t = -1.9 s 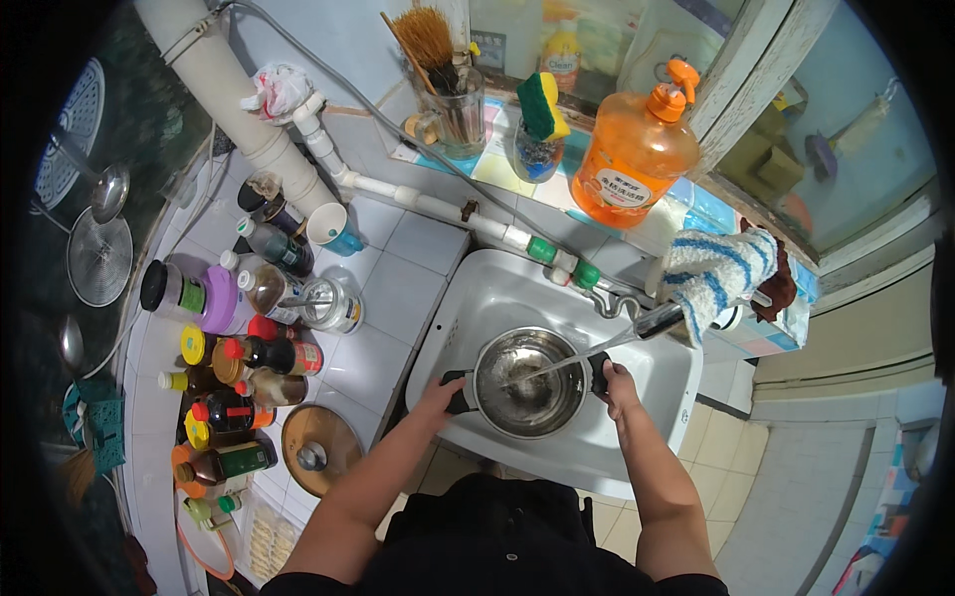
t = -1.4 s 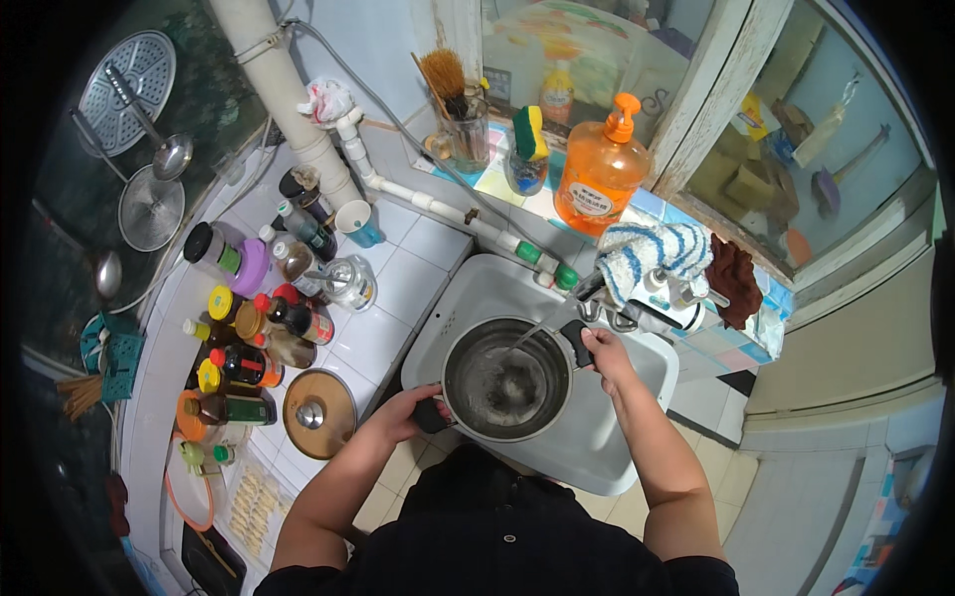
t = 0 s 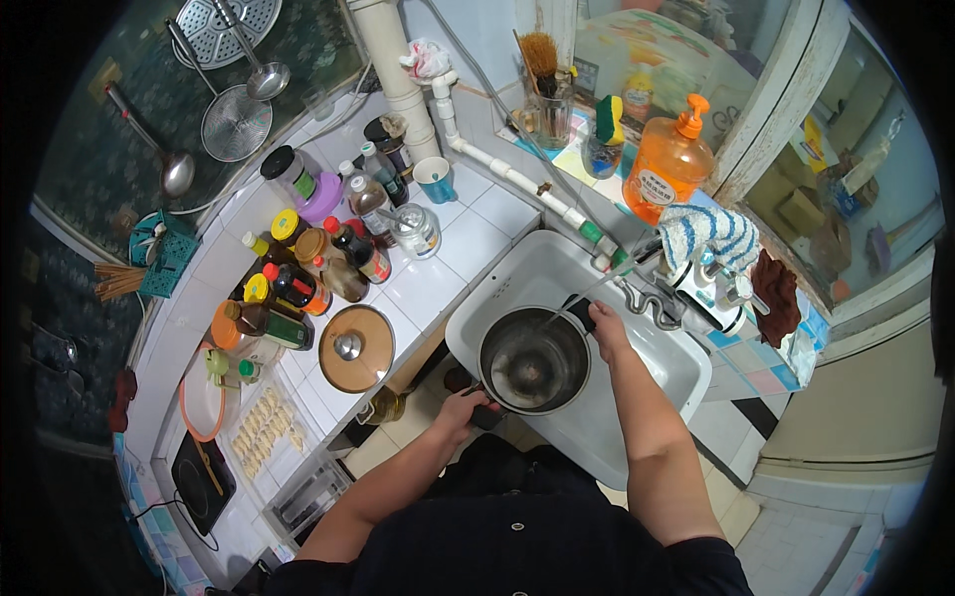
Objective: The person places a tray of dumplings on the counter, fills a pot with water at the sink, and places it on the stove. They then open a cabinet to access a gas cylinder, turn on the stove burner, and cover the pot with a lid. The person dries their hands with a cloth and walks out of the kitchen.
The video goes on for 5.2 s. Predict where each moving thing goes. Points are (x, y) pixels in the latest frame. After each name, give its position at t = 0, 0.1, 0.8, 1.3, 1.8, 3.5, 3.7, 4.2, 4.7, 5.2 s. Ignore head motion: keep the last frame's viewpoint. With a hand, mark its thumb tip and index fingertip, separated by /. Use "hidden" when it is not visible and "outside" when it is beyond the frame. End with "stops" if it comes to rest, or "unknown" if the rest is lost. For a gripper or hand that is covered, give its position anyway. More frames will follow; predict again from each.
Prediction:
right hand: (590, 304)/(590, 301) (595, 309)/(600, 304) (732, 300)/(754, 279) (728, 306)/(752, 281) (734, 308)/(754, 272) (560, 321)/(562, 300) (560, 321)/(562, 303) (565, 319)/(562, 304) (661, 342)/(664, 339) (717, 351)/(721, 349)

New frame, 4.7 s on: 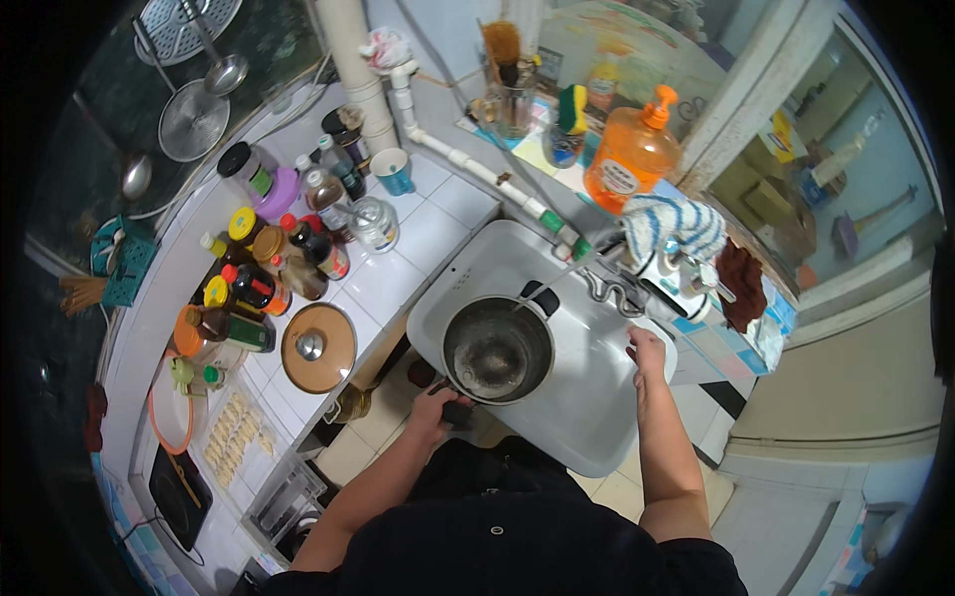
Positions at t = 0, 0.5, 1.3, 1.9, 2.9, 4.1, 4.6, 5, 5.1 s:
steel pot with black handles: (498, 350) (494, 349) (499, 348) (499, 350) (560, 426) outside outside outside outside
left hand: (455, 394)/(460, 384) (450, 390)/(456, 380) (453, 389)/(458, 386) (453, 394)/(459, 386) (496, 399)/(496, 376) outside outside outside outside
right hand: (626, 330)/(629, 328) (684, 339)/(687, 336) (716, 298)/(723, 307) (683, 320)/(681, 328) (666, 449)/(638, 441) outside outside outside outside

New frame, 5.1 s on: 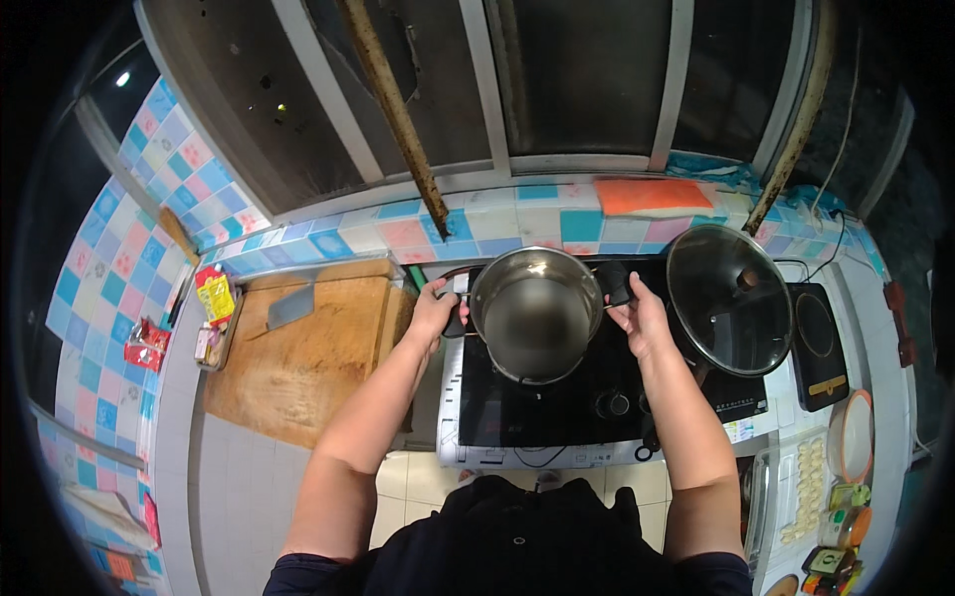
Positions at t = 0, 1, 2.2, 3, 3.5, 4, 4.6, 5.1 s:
cream cabinet door with green trim: hidden hidden (301, 435) (248, 451) (236, 457) (236, 460) stops
left hand: (453, 296)/(444, 281) (397, 387)/(395, 374) (260, 504)/(264, 502) (256, 477)/(260, 472) (226, 477)/(218, 461) (217, 468)/(209, 457) (266, 441)/(260, 429) (277, 433)/(273, 423)
right hand: (631, 274)/(617, 281) (528, 359)/(533, 331) (289, 447)/(280, 427) (256, 507)/(254, 494) (257, 464)/(251, 458) (278, 428)/(271, 424) (274, 355)/(271, 339) (271, 347)/(268, 328)

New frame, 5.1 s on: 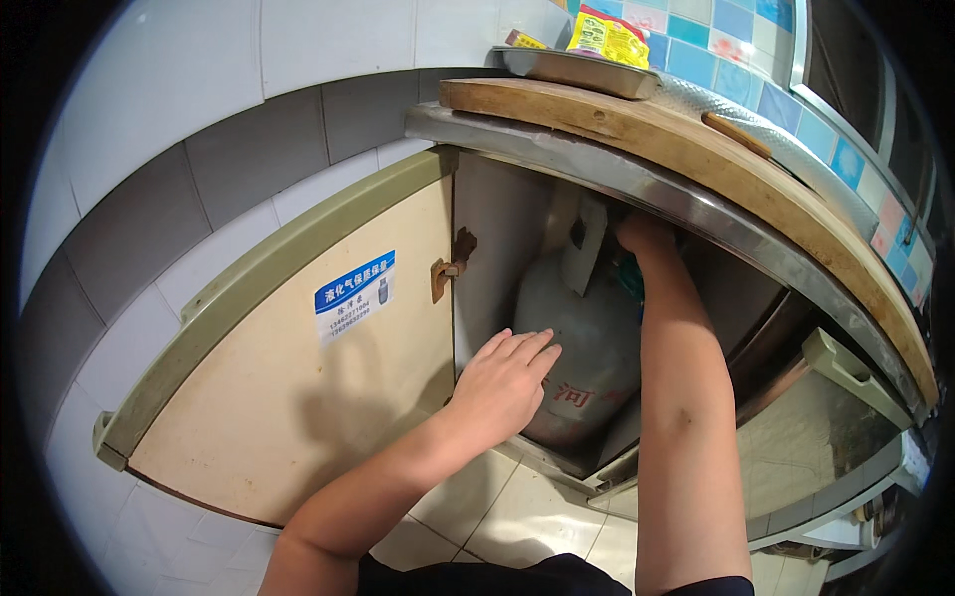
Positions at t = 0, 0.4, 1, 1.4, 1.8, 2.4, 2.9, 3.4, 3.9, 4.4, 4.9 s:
cream cabinet door with green trim: (298, 350) (298, 350) (298, 350) (306, 364) (345, 351) (536, 383) (783, 437) stops
left hand: (532, 379)/(552, 344) (523, 383)/(540, 352) (470, 362)/(486, 306) (184, 372)/(173, 309) (188, 440)/(196, 377) (595, 492)/(576, 439) (873, 459)/(860, 445) unknown
right hand: (607, 205)/(631, 173) (609, 208)/(625, 178) (599, 248)/(604, 218) (287, 310)/(286, 216) (276, 340)/(292, 260) unknown

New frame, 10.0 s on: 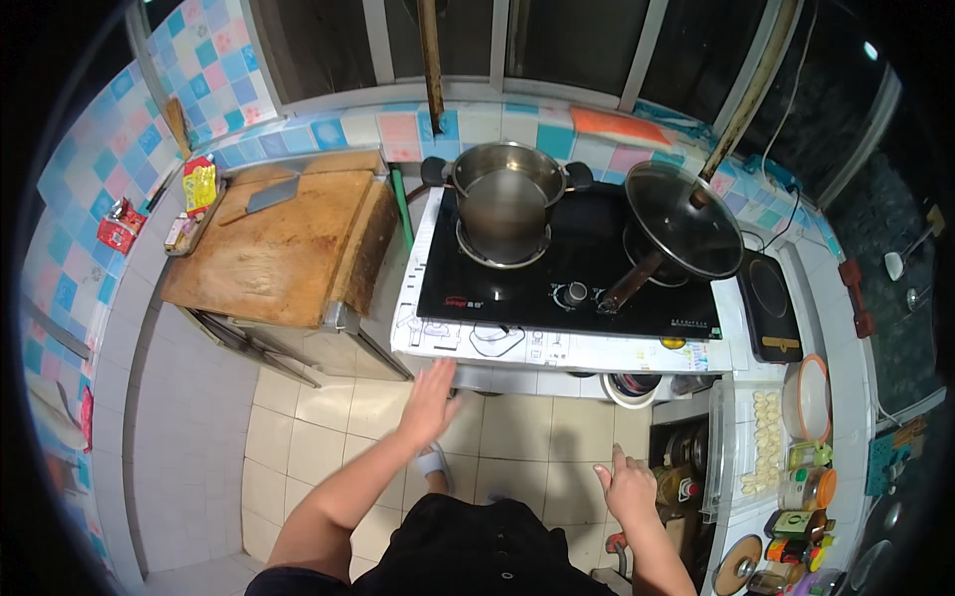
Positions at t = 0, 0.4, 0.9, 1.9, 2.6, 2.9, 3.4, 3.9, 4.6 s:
amber glass lid with steel knob: (739, 566) (739, 566) (739, 566) (739, 566) (742, 564) (729, 563) (751, 534) (575, 335) (508, 183)
left hand: (455, 397)/(448, 359) (388, 462)/(387, 446) (412, 432)/(417, 424) (490, 338)/(481, 349) (696, 512)/(696, 513) (696, 503)/(696, 503) (743, 542)/(762, 532) (560, 352)/(596, 324) (383, 238)/(381, 211)
right hand: (595, 467)/(616, 445) (600, 457)/(617, 438) (619, 466)/(636, 449) (605, 491)/(625, 490) (735, 567)/(748, 566) (732, 562)/(743, 559) (736, 547)/(764, 526) (585, 363)/(597, 288) (515, 169)/(523, 152)

